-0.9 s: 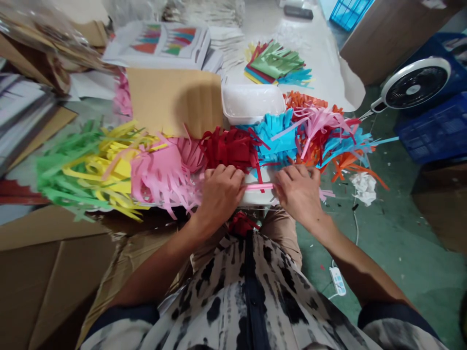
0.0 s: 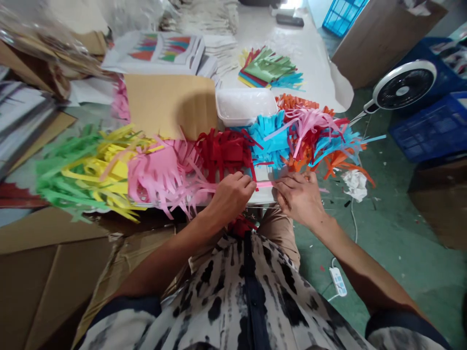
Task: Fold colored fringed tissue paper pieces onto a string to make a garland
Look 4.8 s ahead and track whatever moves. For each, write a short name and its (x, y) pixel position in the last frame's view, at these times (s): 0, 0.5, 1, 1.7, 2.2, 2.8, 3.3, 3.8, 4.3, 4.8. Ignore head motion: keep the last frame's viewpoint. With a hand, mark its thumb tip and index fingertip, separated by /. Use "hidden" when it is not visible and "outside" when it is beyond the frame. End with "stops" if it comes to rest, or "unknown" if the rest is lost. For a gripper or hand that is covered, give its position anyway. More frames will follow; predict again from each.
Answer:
pink fringed tissue paper piece: (263, 184) (259, 183) (256, 184) (253, 183) (259, 182) (252, 205) (252, 201) (224, 175) (248, 194) (239, 195)
left hand: (251, 189)/(251, 191) (249, 185)/(248, 186) (242, 183)/(239, 185) (231, 188)/(239, 188) (245, 187)/(246, 188) (257, 200)/(258, 208) (260, 193)/(255, 196) (213, 126)/(209, 135) (266, 170)/(260, 174) (249, 169)/(245, 173)
right hand: (279, 191)/(274, 186) (266, 184)/(268, 185) (270, 181)/(271, 183) (274, 189)/(265, 186) (269, 188)/(268, 186) (265, 192)/(260, 194) (258, 183)/(254, 190) (252, 189)/(247, 192) (258, 158)/(254, 162) (254, 117)/(249, 117)

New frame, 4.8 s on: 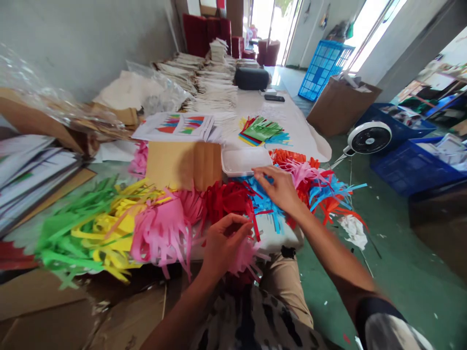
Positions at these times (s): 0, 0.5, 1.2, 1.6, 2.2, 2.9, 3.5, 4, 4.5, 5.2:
pink fringed tissue paper piece: (244, 251) (241, 255) (233, 252) (236, 255) (238, 255) (241, 268) (272, 237) (289, 176) stops
yellow fringed tissue paper sheets: (113, 228) (113, 228) (113, 228) (113, 228) (113, 228) (113, 228) (113, 228) (113, 228) (115, 231) (103, 229)
left hand: (253, 223)/(249, 226) (248, 236)/(244, 233) (244, 262)/(243, 262) (250, 271)/(251, 270) (254, 270)/(253, 273) (261, 264)/(254, 249) (270, 262)/(266, 268) (126, 251)/(136, 248) (82, 244)/(89, 228) (111, 261)/(121, 252)
right hand: (255, 176)/(250, 174) (251, 163)/(250, 163) (251, 254)/(249, 252) (260, 266)/(255, 264) (259, 269)/(257, 269) (264, 255)/(263, 258) (293, 229)/(288, 235) (286, 200)/(279, 183) (152, 260)/(140, 250) (174, 239)/(172, 239)

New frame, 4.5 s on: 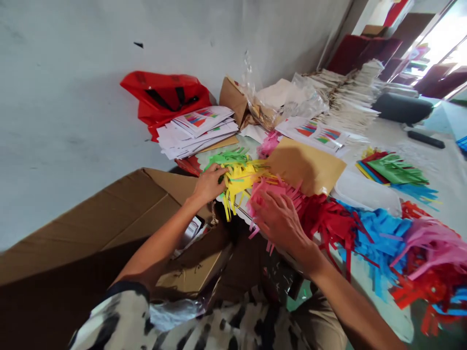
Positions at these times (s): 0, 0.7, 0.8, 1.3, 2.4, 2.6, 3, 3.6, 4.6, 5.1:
yellow fringed tissue paper piece: hidden hidden hidden hidden (240, 176) (240, 176) (246, 176) (264, 174) (312, 177) (331, 177)
yellow fringed tissue paper sheets: (240, 182) (241, 177) (241, 175) (227, 156) (230, 174) (227, 175) (236, 179) (240, 185) (257, 178) (249, 170)
left hand: (227, 178)/(230, 171) (235, 199)/(239, 197) (237, 196)/(238, 195) (211, 148)/(214, 146) (226, 161)/(231, 166) (212, 158)/(214, 151) (240, 176)/(241, 176) (242, 180)/(243, 176) (243, 178)/(247, 178) (236, 161)/(233, 164)
right hand: (260, 217)/(255, 205) (275, 214)/(270, 213) (275, 214)/(270, 213) (278, 216)/(272, 214) (251, 177)/(249, 180) (257, 178)/(254, 180) (260, 182)/(256, 183) (282, 177)/(279, 179) (342, 172)/(336, 173) (367, 174)/(361, 174)

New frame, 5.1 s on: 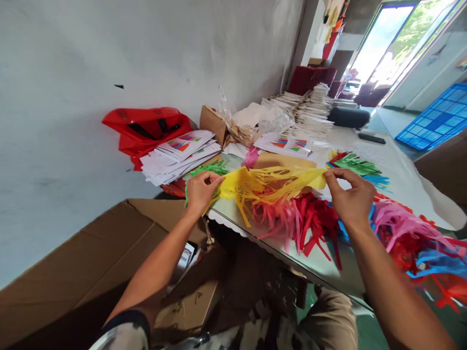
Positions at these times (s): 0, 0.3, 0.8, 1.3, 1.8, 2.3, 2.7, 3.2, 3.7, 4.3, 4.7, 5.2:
yellow fringed tissue paper piece: (305, 180) (314, 181) (317, 188) (386, 204) outside (370, 257) (421, 311) (412, 244) (356, 269) (350, 278) (361, 286) (353, 277)
yellow fringed tissue paper sheets: (237, 185) (236, 181) (239, 187) (255, 200) (244, 201) (238, 197) stops
left hand: (224, 178)/(221, 181) (223, 175)/(221, 181) (226, 171)/(224, 174) (267, 194)/(274, 184) (264, 197)/(271, 183) (370, 259)/(354, 248) (442, 317)/(409, 297) (386, 226)/(372, 227) (338, 266)/(346, 271) (324, 267)/(321, 247) (361, 310)/(369, 292) (338, 267)/(330, 270)
right hand: (329, 173)/(325, 173) (340, 175)/(337, 174) (348, 182)/(344, 181) (433, 200)/(422, 197) outside (409, 258)/(403, 267) (442, 291)/(419, 254) (465, 254)/(453, 254) (381, 294)/(367, 284) (382, 317)/(372, 308) (381, 318)/(371, 309) (378, 287)/(380, 298)

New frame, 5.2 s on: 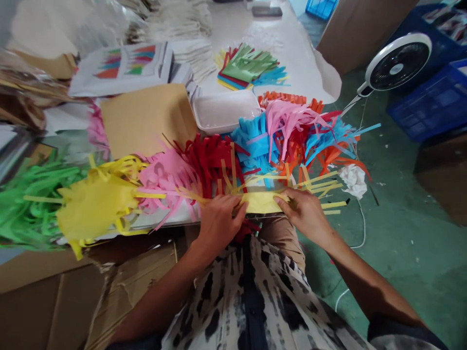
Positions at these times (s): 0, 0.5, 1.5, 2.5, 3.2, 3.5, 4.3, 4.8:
left hand: (245, 204)/(240, 210) (244, 202)/(241, 204) (267, 231)/(270, 209) (256, 223)/(260, 212) (252, 214)/(253, 215) (241, 204)/(236, 210) (251, 210)/(260, 205) (244, 211)/(253, 209)
right hand: (276, 199)/(281, 205) (273, 196)/(279, 195) (285, 213)/(275, 198) (276, 219)/(270, 211) (272, 214)/(270, 210) (272, 200)/(277, 202) (280, 197)/(283, 196) (270, 216)/(262, 204)

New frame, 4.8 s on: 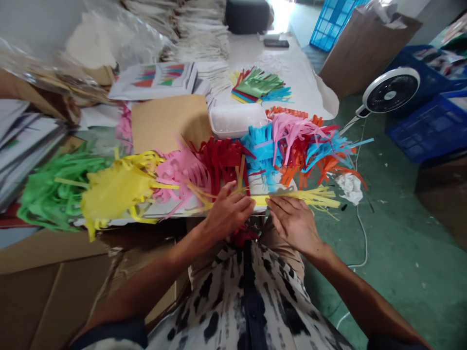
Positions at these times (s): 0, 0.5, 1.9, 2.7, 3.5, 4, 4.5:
left hand: (247, 207)/(255, 206) (262, 225)/(267, 209) (237, 199)/(252, 191) (257, 201)/(257, 200) (247, 197)/(244, 201) (246, 195)/(247, 191) (245, 205)/(254, 201)
right hand: (271, 213)/(265, 202) (269, 215)/(264, 203) (276, 208)/(269, 200) (271, 205)/(269, 199) (278, 199)/(277, 201) (276, 197)/(281, 199) (280, 211)/(272, 200)

